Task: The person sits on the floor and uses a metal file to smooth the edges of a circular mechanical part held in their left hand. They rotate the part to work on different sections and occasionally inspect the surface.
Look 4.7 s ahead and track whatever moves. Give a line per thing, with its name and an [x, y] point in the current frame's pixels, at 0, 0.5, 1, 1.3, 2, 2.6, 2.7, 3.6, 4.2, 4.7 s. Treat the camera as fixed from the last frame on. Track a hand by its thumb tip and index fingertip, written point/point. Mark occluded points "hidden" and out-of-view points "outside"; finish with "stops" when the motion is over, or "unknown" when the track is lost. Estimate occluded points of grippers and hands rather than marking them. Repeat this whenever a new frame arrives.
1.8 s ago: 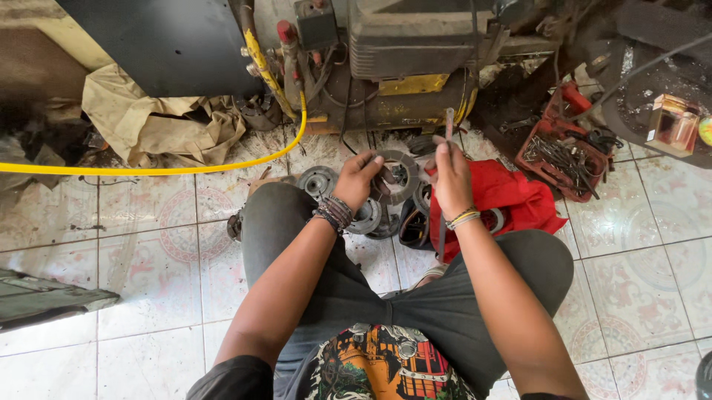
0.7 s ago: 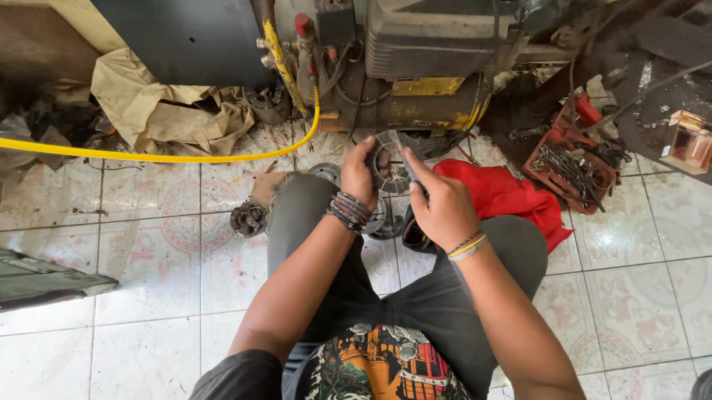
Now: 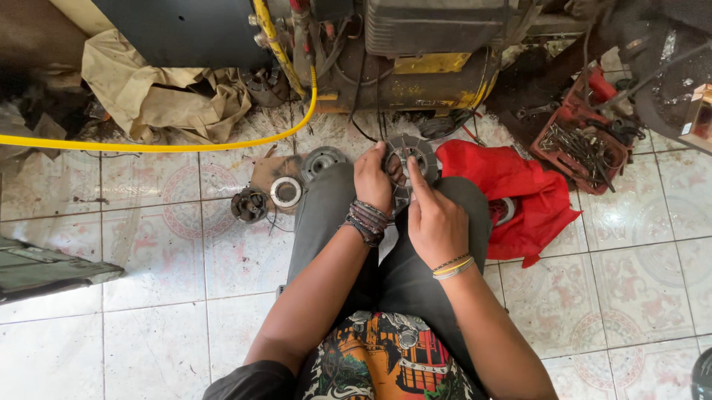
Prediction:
grooved ring-shaped clutch plate: [408, 162] [418, 174] [419, 175] [419, 174] [420, 174] [420, 176] [420, 176] [418, 172] [414, 176] [418, 178]
left hand: [381, 142]/[384, 162] [384, 153]/[391, 164] [392, 154]/[401, 164] [395, 154]/[405, 160] [393, 155]/[405, 165] [394, 156]/[405, 164] [394, 155]/[404, 166] [396, 149]/[406, 159] [421, 150]/[413, 143] [393, 142]/[406, 161]
right hand: [419, 197]/[409, 159] [426, 202]/[417, 162] [427, 202]/[417, 164] [425, 202]/[416, 163] [428, 205]/[415, 163] [429, 208]/[416, 167] [431, 212]/[416, 170] [431, 196]/[419, 155] [437, 192]/[438, 155] [441, 193]/[444, 157]

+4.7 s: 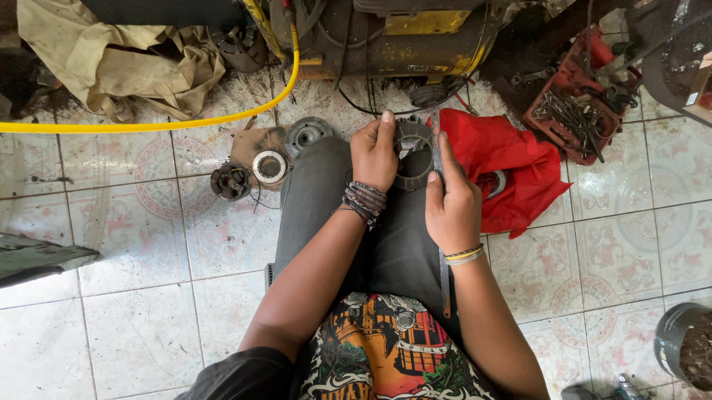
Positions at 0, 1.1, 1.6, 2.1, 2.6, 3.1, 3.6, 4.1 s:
left hand: [383, 116]/[398, 138] [392, 128]/[404, 133] [390, 127]/[403, 130] [391, 130]/[403, 132] stops
right hand: [437, 174]/[441, 135] [426, 187]/[415, 146] [424, 187]/[414, 144] [422, 190]/[412, 146] [421, 193]/[413, 147] stops

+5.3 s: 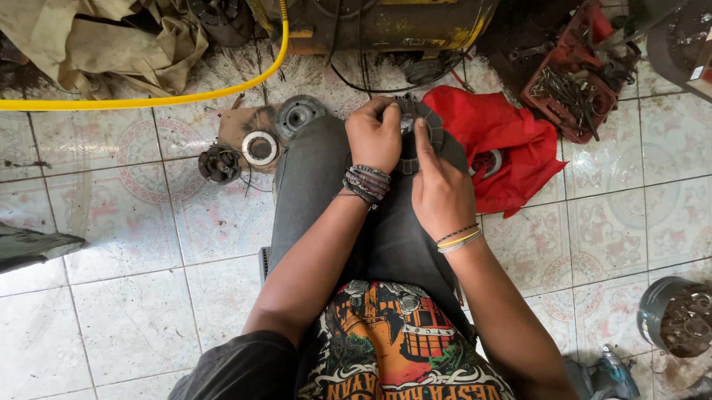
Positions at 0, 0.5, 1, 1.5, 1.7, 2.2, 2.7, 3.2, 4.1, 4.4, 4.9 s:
grooved ring-shaped clutch plate: [414, 137] [413, 136] [414, 138] [416, 140] [417, 139] [417, 139] [412, 117] [408, 102] [401, 102] [409, 96] [404, 99]
long flat metal file: hidden hidden hidden hidden hidden hidden [466, 178] [448, 59] [452, 58] [470, 52] [450, 56]
left hand: [389, 106]/[400, 105] [391, 106]/[402, 106] [389, 107]/[402, 107] [391, 109]/[402, 110] [393, 109]/[403, 110] [392, 108]/[403, 108] [384, 86]/[401, 91] [411, 75]/[413, 66] [405, 74]/[405, 58] [399, 70]/[408, 69] [400, 60]/[402, 69]
right hand: [427, 167]/[417, 122] [425, 169]/[414, 123] [424, 176]/[413, 127] [426, 178]/[415, 128] [426, 180]/[415, 130] [428, 185]/[418, 137] [473, 145]/[507, 101] [441, 68]/[429, 79] [440, 62]/[429, 74] [452, 59]/[439, 71] [439, 60]/[427, 75]

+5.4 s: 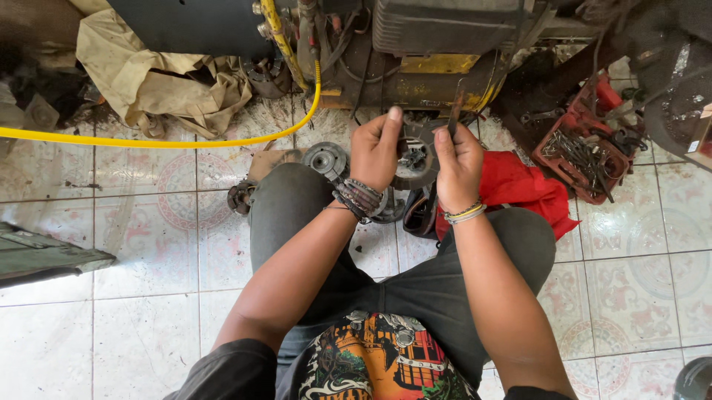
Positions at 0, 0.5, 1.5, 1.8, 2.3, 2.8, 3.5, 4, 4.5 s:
grooved ring-shaped clutch plate: [414, 154] [421, 153] [428, 113] [397, 93] [396, 88] [432, 124] [421, 177] [416, 179] [414, 179]
long flat metal file: [453, 124] [470, 121] [465, 153] [463, 140] [450, 179] [476, 200] hidden hidden hidden
left hand: [391, 109]/[400, 145] [408, 118]/[418, 138] [443, 147]/[446, 131] [390, 120]/[396, 111] [388, 111]/[390, 98] [418, 144]/[425, 136] [416, 192]/[417, 178] [412, 198]/[406, 184] [406, 202]/[397, 178]
right hand: [444, 127]/[434, 137] [460, 125]/[445, 132] [459, 131]/[452, 135] [448, 133]/[442, 122] [443, 155]/[461, 107] [474, 202]/[483, 154] [439, 246]/[443, 200] [432, 253]/[428, 205] [432, 256]/[425, 208]

